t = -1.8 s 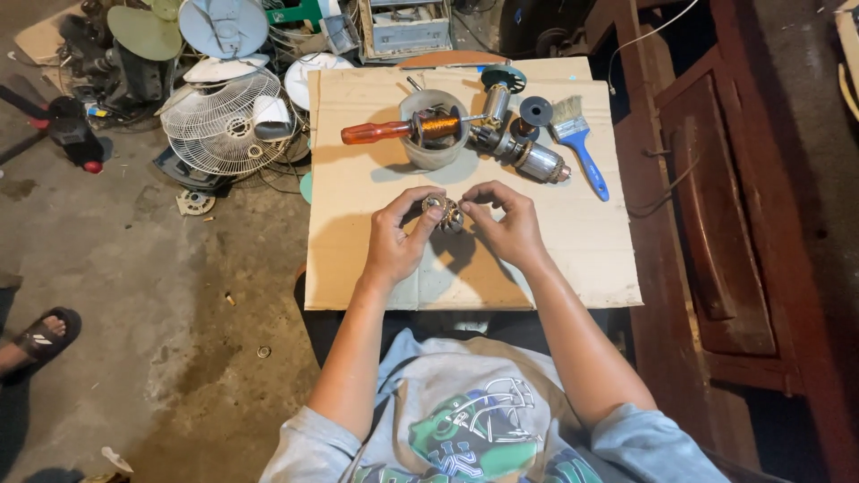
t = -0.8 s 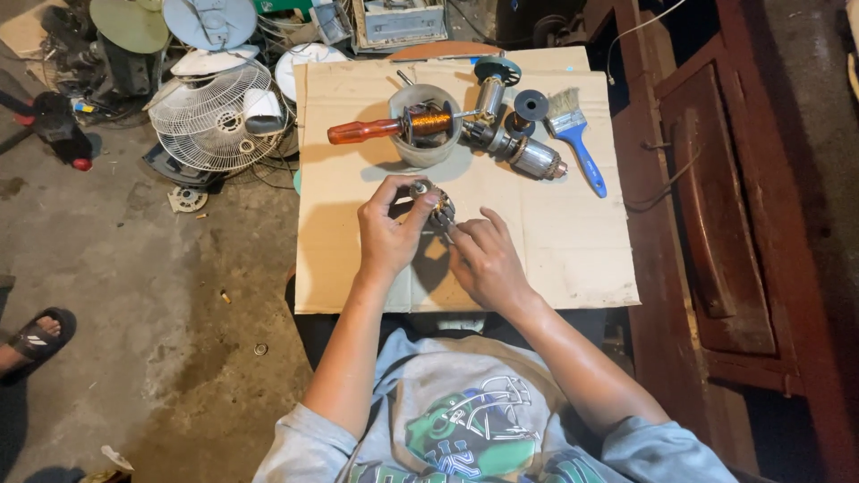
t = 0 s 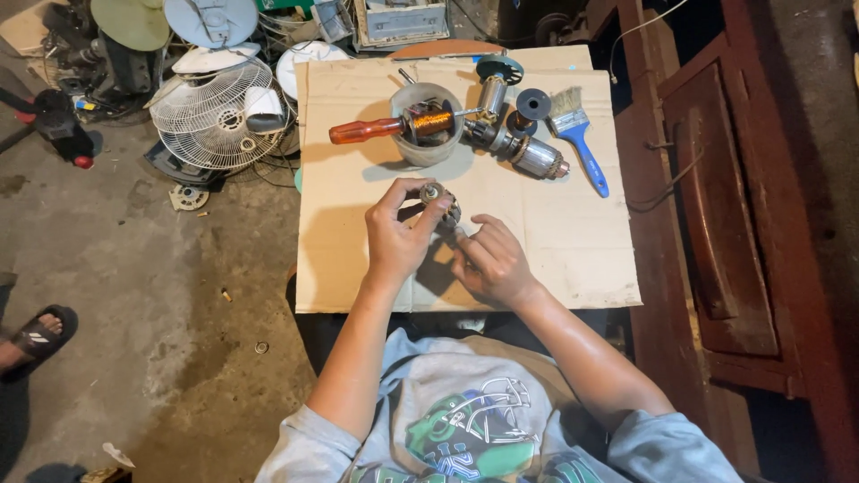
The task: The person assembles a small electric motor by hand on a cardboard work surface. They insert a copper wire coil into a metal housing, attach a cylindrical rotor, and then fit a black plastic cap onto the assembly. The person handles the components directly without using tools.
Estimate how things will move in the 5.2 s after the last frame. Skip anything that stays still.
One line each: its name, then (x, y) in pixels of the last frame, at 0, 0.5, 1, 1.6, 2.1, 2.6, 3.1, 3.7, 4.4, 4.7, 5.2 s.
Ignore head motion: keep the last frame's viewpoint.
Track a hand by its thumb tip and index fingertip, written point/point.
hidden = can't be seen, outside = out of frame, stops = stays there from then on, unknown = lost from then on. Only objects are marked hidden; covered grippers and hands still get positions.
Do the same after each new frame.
left hand: (451, 196)/(434, 188) (426, 192)/(413, 190) (444, 202)/(427, 189) (457, 203)/(439, 190) (466, 202)/(445, 190) (467, 203)/(451, 195) (459, 202)/(447, 194) (452, 204)/(443, 195) (448, 211)/(442, 199) (452, 223)/(445, 204) (444, 217)/(440, 201)
right hand: (455, 246)/(454, 236) (456, 246)/(450, 236) (459, 248)/(458, 246) (464, 245)/(461, 241) (459, 248)/(459, 238) (470, 233)/(471, 227) (466, 212)/(467, 208) (457, 213)/(472, 211) (464, 205)/(466, 200) (463, 207)/(466, 202) (467, 223)/(466, 226)

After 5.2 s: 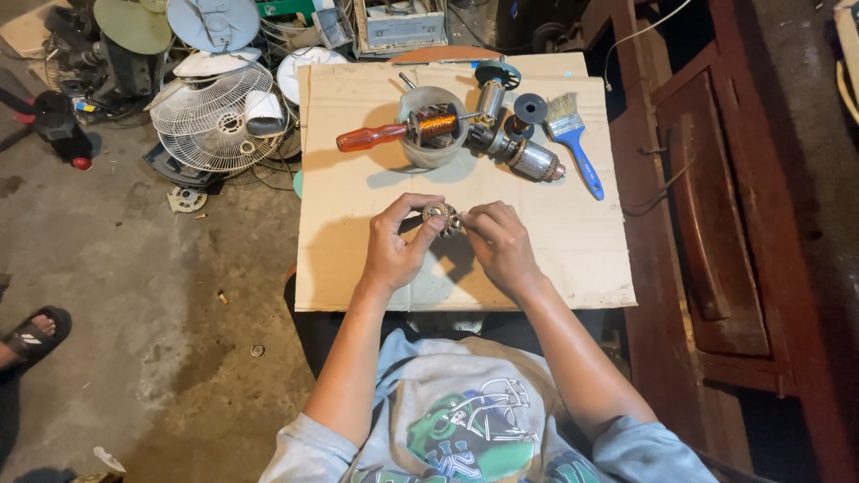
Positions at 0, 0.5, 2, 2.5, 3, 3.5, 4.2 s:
small motor armature with copper windings: (442, 219) (447, 212) (438, 194) (452, 190) (449, 183) (457, 172) (453, 172)
left hand: (444, 214)/(441, 199) (451, 207)/(445, 192) (430, 184)/(431, 172) (459, 184)/(443, 172) (466, 174)/(440, 172) (476, 168)/(449, 165) (471, 166)/(446, 165)
right hand: (467, 222)/(465, 225) (474, 233)/(468, 231) (463, 224)/(460, 226) (467, 226)/(469, 228) (462, 223)/(465, 221) (474, 219)/(473, 216) (473, 215)/(474, 208)

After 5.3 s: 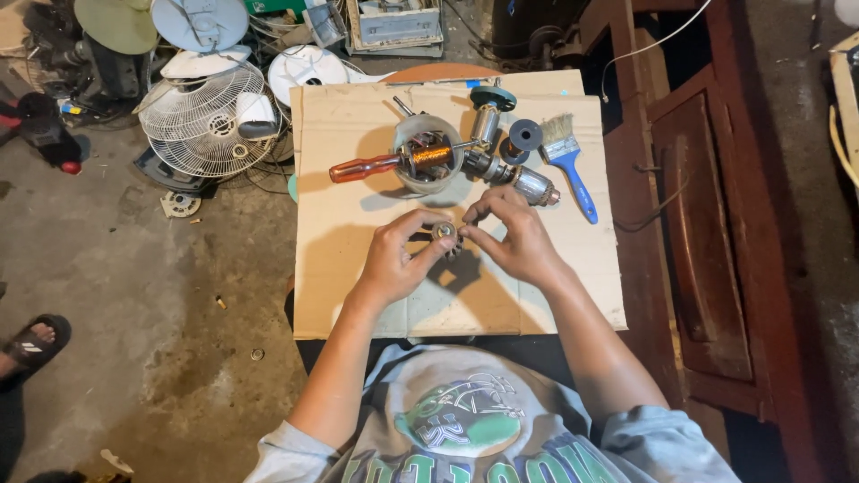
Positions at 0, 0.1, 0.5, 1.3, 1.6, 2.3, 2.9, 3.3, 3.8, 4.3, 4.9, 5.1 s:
small motor armature with copper windings: (447, 239) (449, 244) (431, 238) (419, 235) (422, 236) (431, 231) (455, 227) (455, 226) (453, 226) (451, 234) (427, 235) (422, 231)
left hand: (456, 236)/(450, 222) (457, 241)/(455, 223) (420, 228)/(426, 214) (411, 227)/(415, 211) (407, 229)/(414, 211) (434, 226)/(419, 214) (476, 229)/(450, 219) (477, 227)/(449, 217) (474, 227)/(449, 218) (454, 232)/(459, 218) (416, 226)/(430, 213) (402, 219)/(423, 209)
right hand: (465, 230)/(470, 221) (464, 228)/(470, 221) (465, 226)/(460, 221) (446, 248)/(445, 246) (454, 246)/(450, 239) (443, 264)/(446, 260) (472, 270)/(478, 264) (470, 267)/(477, 265) (471, 245)/(473, 245) (465, 233)/(482, 224) (459, 255)/(461, 253) (459, 254)/(453, 244)

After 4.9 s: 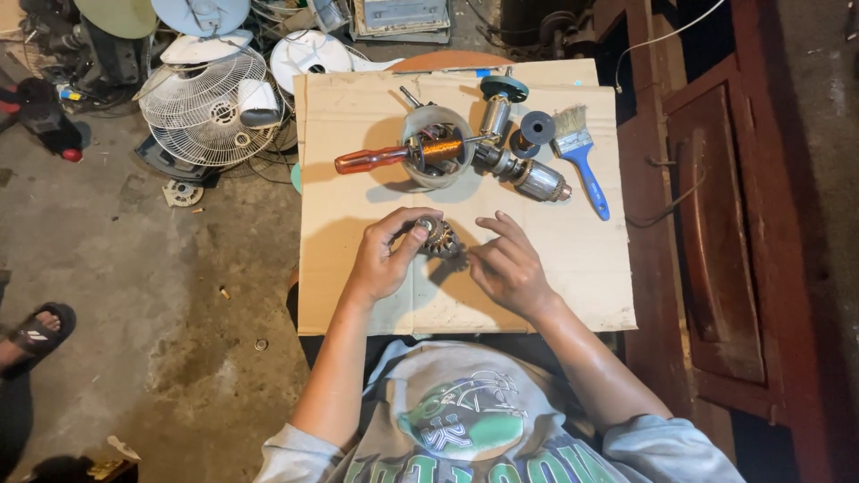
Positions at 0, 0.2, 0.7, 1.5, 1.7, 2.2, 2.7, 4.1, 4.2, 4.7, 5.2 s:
small motor armature with copper windings: (436, 235) (431, 230) (424, 229) (436, 230) (447, 232) (459, 230) (459, 229) (462, 229) (464, 230) (448, 236) (427, 237)
left hand: (425, 225)/(439, 211) (411, 217)/(432, 207) (395, 212)/(418, 205) (430, 219)/(433, 206) (444, 220)/(445, 208) (466, 219)/(458, 205) (470, 218)/(452, 210) (475, 228)/(464, 213) (477, 231)/(469, 215) (443, 222)/(458, 209) (405, 220)/(434, 210)
right hand: (468, 254)/(470, 253) (468, 253)/(461, 243) (459, 275)/(459, 268) (450, 270)/(448, 260) (460, 266)/(457, 259) (471, 262)/(468, 254) (472, 260)/(469, 254) (470, 258)/(470, 260) (472, 260)/(471, 260) (470, 229)/(480, 227) (459, 240)/(464, 243)

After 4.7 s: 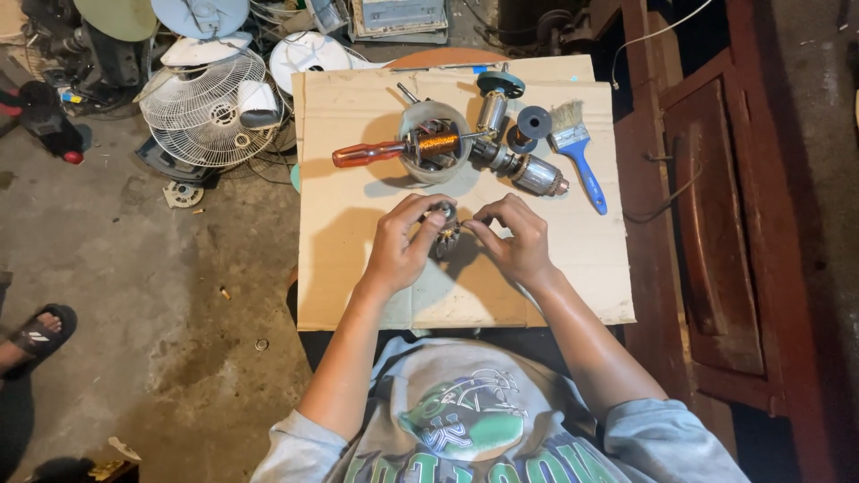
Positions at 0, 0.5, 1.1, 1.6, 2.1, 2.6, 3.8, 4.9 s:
small motor armature with copper windings: (444, 225) (424, 227) (410, 230) (409, 233) (410, 233) (413, 224) (439, 216) (448, 216)
left hand: (439, 211)/(455, 199) (402, 210)/(430, 201) (379, 212)/(404, 206) (381, 213)/(395, 206) (381, 213)/(396, 208) (392, 205)/(405, 206) (434, 199)/(429, 188) (462, 216)/(450, 196)
right hand: (467, 220)/(477, 218) (456, 233)/(462, 235) (438, 258)/(440, 258) (452, 260)/(441, 255) (459, 251)/(442, 241) (462, 235)/(452, 231) (452, 253)/(447, 248) (447, 250)/(449, 249)

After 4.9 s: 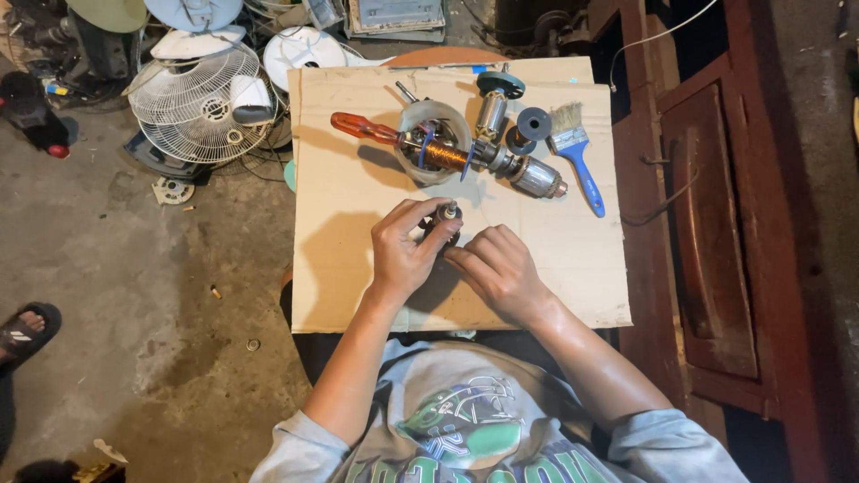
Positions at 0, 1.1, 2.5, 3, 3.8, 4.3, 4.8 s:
small motor armature with copper windings: (448, 220) (425, 222) (417, 228) (409, 222) stops
spool of copper wire: (447, 154) (447, 154) (450, 134) (462, 133) (485, 128) (458, 132) (443, 126)
left hand: (463, 220)/(451, 200) (428, 237)/(433, 203) (429, 235)/(431, 216) (422, 229)/(424, 213) (427, 231)/(429, 215) (427, 232)/(423, 189) (425, 228)/(425, 188)
right hand: (447, 255)/(449, 253) (450, 225)/(448, 225) (461, 146)/(458, 111) (478, 147)/(480, 109) (499, 141)/(507, 105) (471, 145)/(473, 111) (455, 135)/(456, 110)

